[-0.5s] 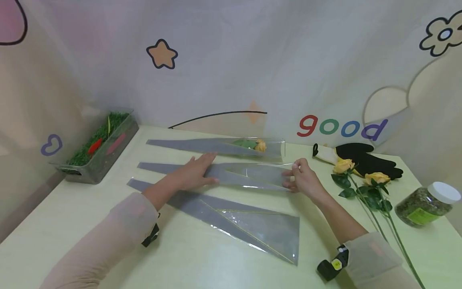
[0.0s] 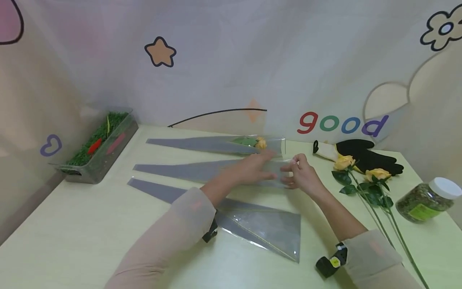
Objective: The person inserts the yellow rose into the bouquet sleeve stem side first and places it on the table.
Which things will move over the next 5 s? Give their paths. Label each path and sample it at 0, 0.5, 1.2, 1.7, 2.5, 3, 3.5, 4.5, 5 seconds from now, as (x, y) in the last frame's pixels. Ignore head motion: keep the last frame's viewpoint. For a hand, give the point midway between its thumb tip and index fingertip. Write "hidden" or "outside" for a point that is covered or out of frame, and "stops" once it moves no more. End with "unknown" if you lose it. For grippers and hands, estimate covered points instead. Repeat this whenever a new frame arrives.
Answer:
yellow rose with stem: (360, 192) (360, 192) (360, 192) (360, 192) (360, 192) (360, 192) (362, 191) (357, 176) (360, 167)
right hand: (289, 163) (288, 162) (287, 160) (289, 161) (329, 159) (353, 181) (351, 186) (351, 159) (357, 147)

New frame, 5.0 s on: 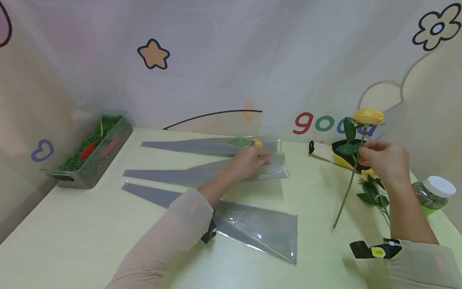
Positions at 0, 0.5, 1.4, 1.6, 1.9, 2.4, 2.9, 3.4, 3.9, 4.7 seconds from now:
yellow rose with stem: (354, 169) (366, 147) (386, 138) (383, 141) (368, 146) (344, 151) (324, 150) (318, 150) (306, 151) (289, 154)
right hand: (352, 147) (371, 131) (386, 131) (381, 133) (368, 137) (350, 143) (334, 143) (330, 143) (319, 143) (304, 143)

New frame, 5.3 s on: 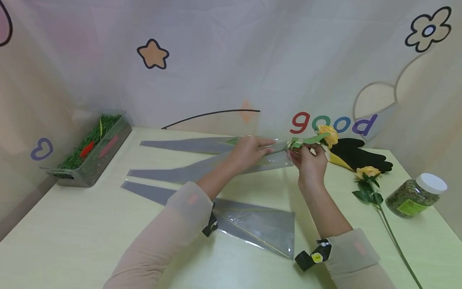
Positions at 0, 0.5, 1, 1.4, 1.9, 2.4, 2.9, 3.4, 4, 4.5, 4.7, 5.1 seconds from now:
yellow rose with stem: (280, 151) (279, 151) (277, 151) (274, 153) (273, 152) (272, 153) (268, 154) (266, 155) (265, 155) (263, 156) stops

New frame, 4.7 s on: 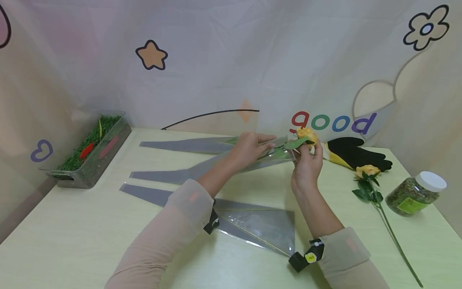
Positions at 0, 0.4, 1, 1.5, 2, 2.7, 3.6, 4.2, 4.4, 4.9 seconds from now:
yellow rose with stem: (262, 156) (261, 156) (256, 156) (253, 156) (248, 155) (241, 155) (236, 154) (232, 158) (229, 159) (226, 160)
right hand: (304, 137) (306, 137) (300, 139) (299, 140) (293, 140) (289, 141) (283, 141) (285, 141) (282, 142) (277, 144)

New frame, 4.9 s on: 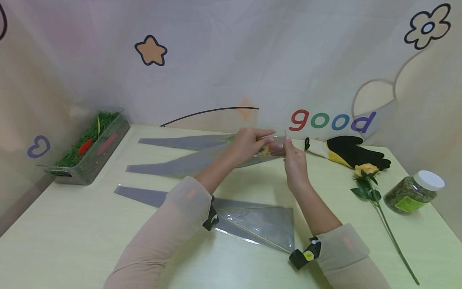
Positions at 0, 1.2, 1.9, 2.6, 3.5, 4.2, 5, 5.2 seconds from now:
clear and grey bouquet sleeve: (209, 158) (210, 160) (209, 165) (212, 169) stops
yellow rose with stem: (225, 157) (223, 161) (219, 164) stops
left hand: (274, 137) (273, 141) (232, 159) (230, 163) (212, 182) (210, 201) unknown
right hand: (277, 142) (282, 138) (278, 147) (281, 157) (285, 192) (285, 216) (285, 212) (284, 211)

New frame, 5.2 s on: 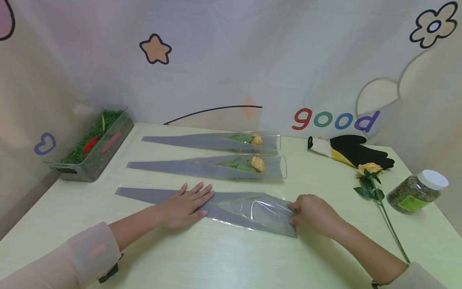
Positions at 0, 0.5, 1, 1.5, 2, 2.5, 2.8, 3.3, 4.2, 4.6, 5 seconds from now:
clear and grey bouquet sleeve: (222, 207) (221, 204) (221, 205) (222, 204) (221, 204) (222, 203) (221, 203) (221, 201) (218, 200) stops
right hand: (287, 210) (286, 198) (291, 189) (292, 188) (290, 191) (292, 194) (291, 196) (292, 192) stops

